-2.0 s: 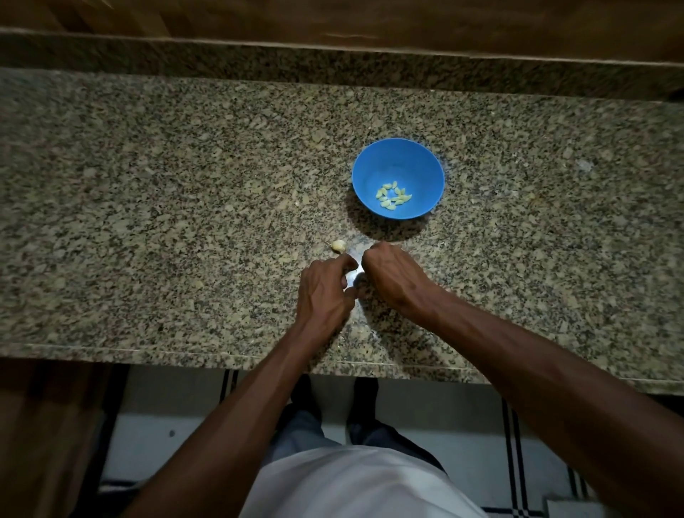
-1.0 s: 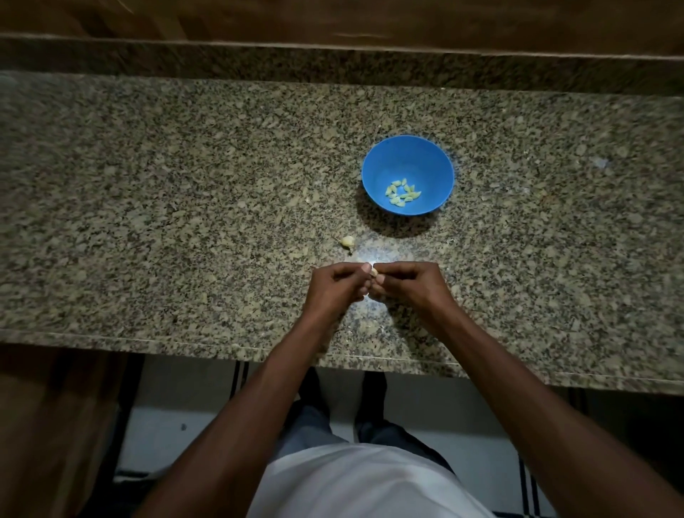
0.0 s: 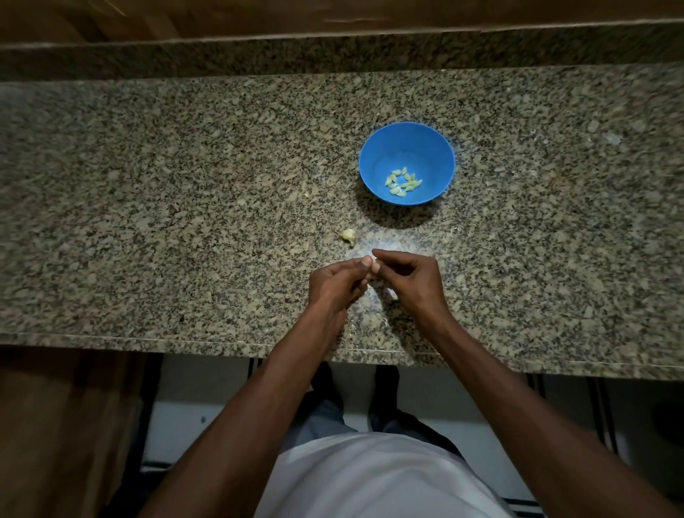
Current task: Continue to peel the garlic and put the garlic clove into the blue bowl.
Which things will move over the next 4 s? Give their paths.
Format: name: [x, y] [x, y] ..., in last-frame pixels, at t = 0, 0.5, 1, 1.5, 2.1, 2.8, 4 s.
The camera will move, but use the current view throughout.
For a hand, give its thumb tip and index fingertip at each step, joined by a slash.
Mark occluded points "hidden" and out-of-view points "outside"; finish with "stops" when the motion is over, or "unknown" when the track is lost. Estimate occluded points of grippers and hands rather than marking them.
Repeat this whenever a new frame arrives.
small garlic clove: [373, 262] [377, 268] [379, 264] [381, 267] [377, 269] [381, 273] [384, 271]
left hand: [372, 266]/[370, 265] [370, 263]/[371, 267] [363, 280]/[368, 267] [355, 278]/[368, 260] [368, 266]/[373, 260] [370, 272]/[378, 270] [380, 274]/[373, 264]
right hand: [373, 266]/[376, 253] [380, 269]/[375, 258] [383, 271]/[379, 261] [385, 274]/[377, 263] [383, 276]/[379, 268] [385, 277]/[381, 278] [387, 279]/[386, 271]

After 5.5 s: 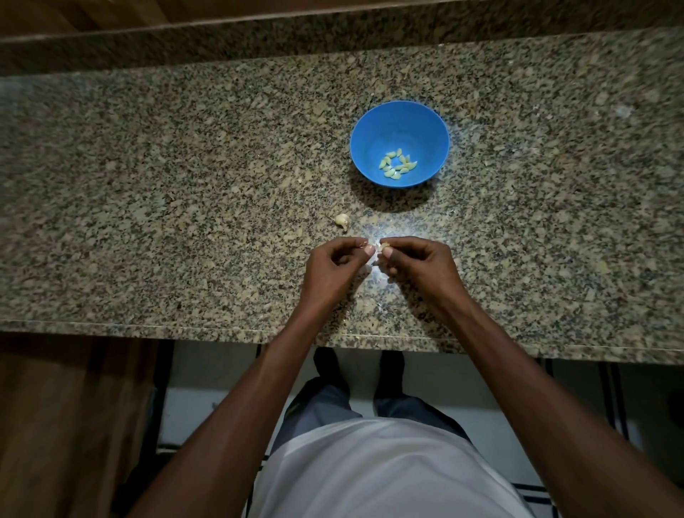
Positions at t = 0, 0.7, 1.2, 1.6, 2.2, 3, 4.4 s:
small garlic clove: [385, 248] [377, 251] [374, 245] [373, 249] stops
right hand: [386, 253]/[384, 246] [383, 255]/[380, 252] [379, 248]/[376, 248] [375, 254]/[371, 252] [376, 259]/[371, 255] [377, 260]/[377, 255] [374, 258]/[368, 253]

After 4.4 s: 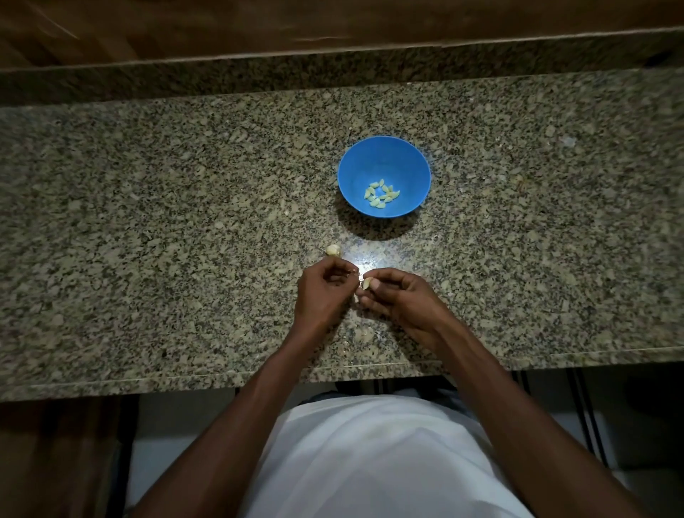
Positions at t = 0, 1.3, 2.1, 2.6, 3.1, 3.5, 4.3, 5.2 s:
left hand: [355, 278]/[354, 273] [366, 285]/[364, 284] [370, 277]/[367, 278] [362, 266]/[363, 275] [366, 273]/[367, 283] [366, 271]/[367, 281] [370, 285]/[370, 279] [370, 281]/[372, 277]
right hand: [370, 287]/[365, 282] [373, 286]/[373, 280] [371, 279]/[376, 266] [372, 276]/[370, 277] [380, 281]/[376, 286] [378, 280]/[375, 283] [376, 283]/[381, 270] [377, 283]/[379, 276]

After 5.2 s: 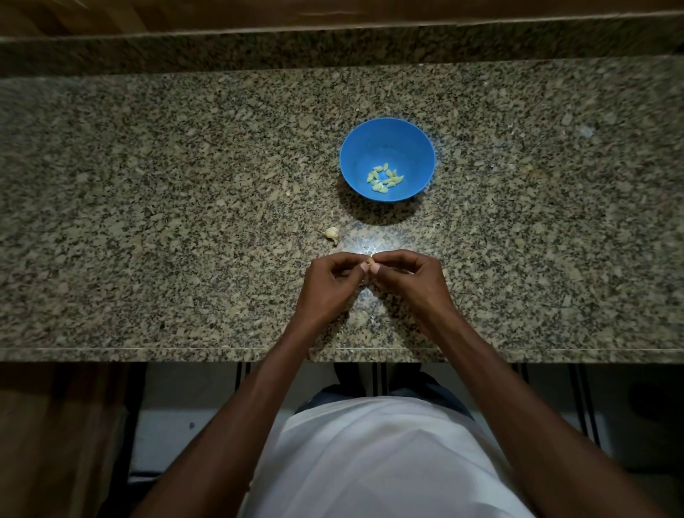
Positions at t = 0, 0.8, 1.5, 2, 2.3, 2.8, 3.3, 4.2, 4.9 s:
small garlic clove: [370, 262] [368, 261] [370, 261] [372, 264] [371, 266] [369, 271] [369, 268] [387, 269] [406, 247]
left hand: [366, 265]/[369, 261] [363, 264]/[362, 261] [364, 260]/[364, 263] [359, 265]/[354, 265] [354, 263]/[352, 255] [361, 271]/[362, 268] [361, 264]/[362, 264] [356, 270]/[353, 271] [346, 278]/[346, 260]
right hand: [372, 267]/[375, 260] [369, 267]/[372, 260] [374, 265]/[375, 256] [375, 268]/[371, 259] [374, 270]/[374, 253] [371, 273]/[378, 244] [370, 270]/[381, 244] [391, 269]/[388, 266] [399, 256]/[398, 243]

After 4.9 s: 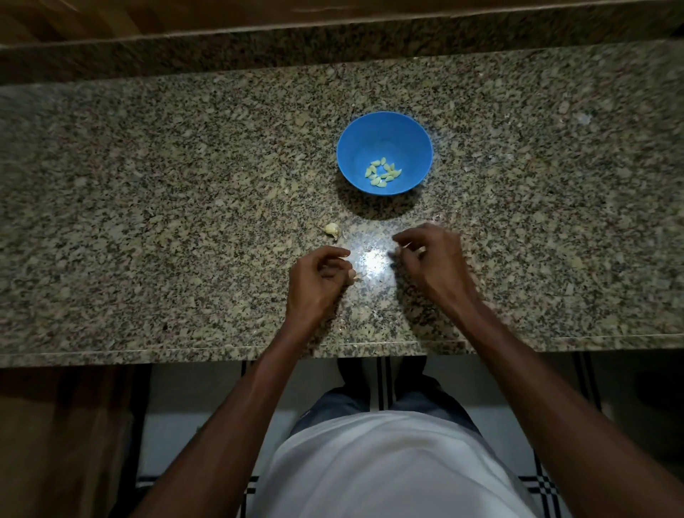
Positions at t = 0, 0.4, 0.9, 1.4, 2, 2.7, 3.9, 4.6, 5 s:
small garlic clove: [406, 240] [416, 228] stops
bits of garlic skin: [354, 277] [353, 277] [356, 272] hidden hidden [431, 265] [375, 300] [376, 302] [396, 286]
left hand: [347, 273]/[347, 255] [344, 268]/[337, 255] [339, 286]/[352, 274] [307, 261]/[315, 231] [313, 285]/[325, 245] [385, 315]/[375, 297] [378, 303]/[376, 302] [364, 307]/[366, 308] [341, 304]/[348, 304]
right hand: [399, 250]/[398, 237] [364, 274]/[360, 271] [367, 281]/[367, 287] [353, 251]/[354, 254] [396, 276]/[384, 273] [444, 262]/[434, 250] [379, 303]/[385, 305] [394, 322]/[388, 320] [405, 286]/[400, 298]

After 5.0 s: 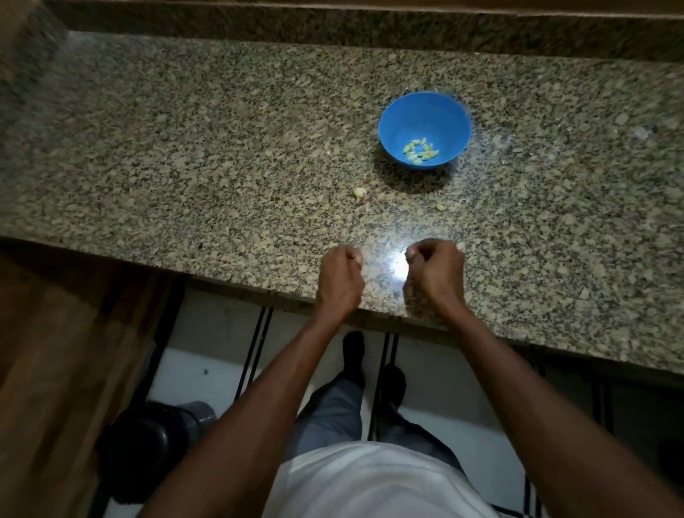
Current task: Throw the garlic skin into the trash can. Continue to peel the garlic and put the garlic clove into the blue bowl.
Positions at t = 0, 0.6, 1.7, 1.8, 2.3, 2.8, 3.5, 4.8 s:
bits of garlic skin: [406, 254] [158, 345] outside outside hidden hidden hidden hidden
left hand: [352, 261]/[359, 262] [154, 357]/[146, 352] outside outside [136, 483]/[138, 480] [102, 485]/[108, 477] [84, 477]/[94, 466] [374, 218]/[377, 218]
right hand: [415, 256]/[408, 265] [161, 337]/[158, 334] outside/[67, 515] [73, 516]/[79, 510] [134, 464]/[129, 464] [133, 465]/[138, 455] [98, 444]/[106, 442] [470, 225]/[467, 219]

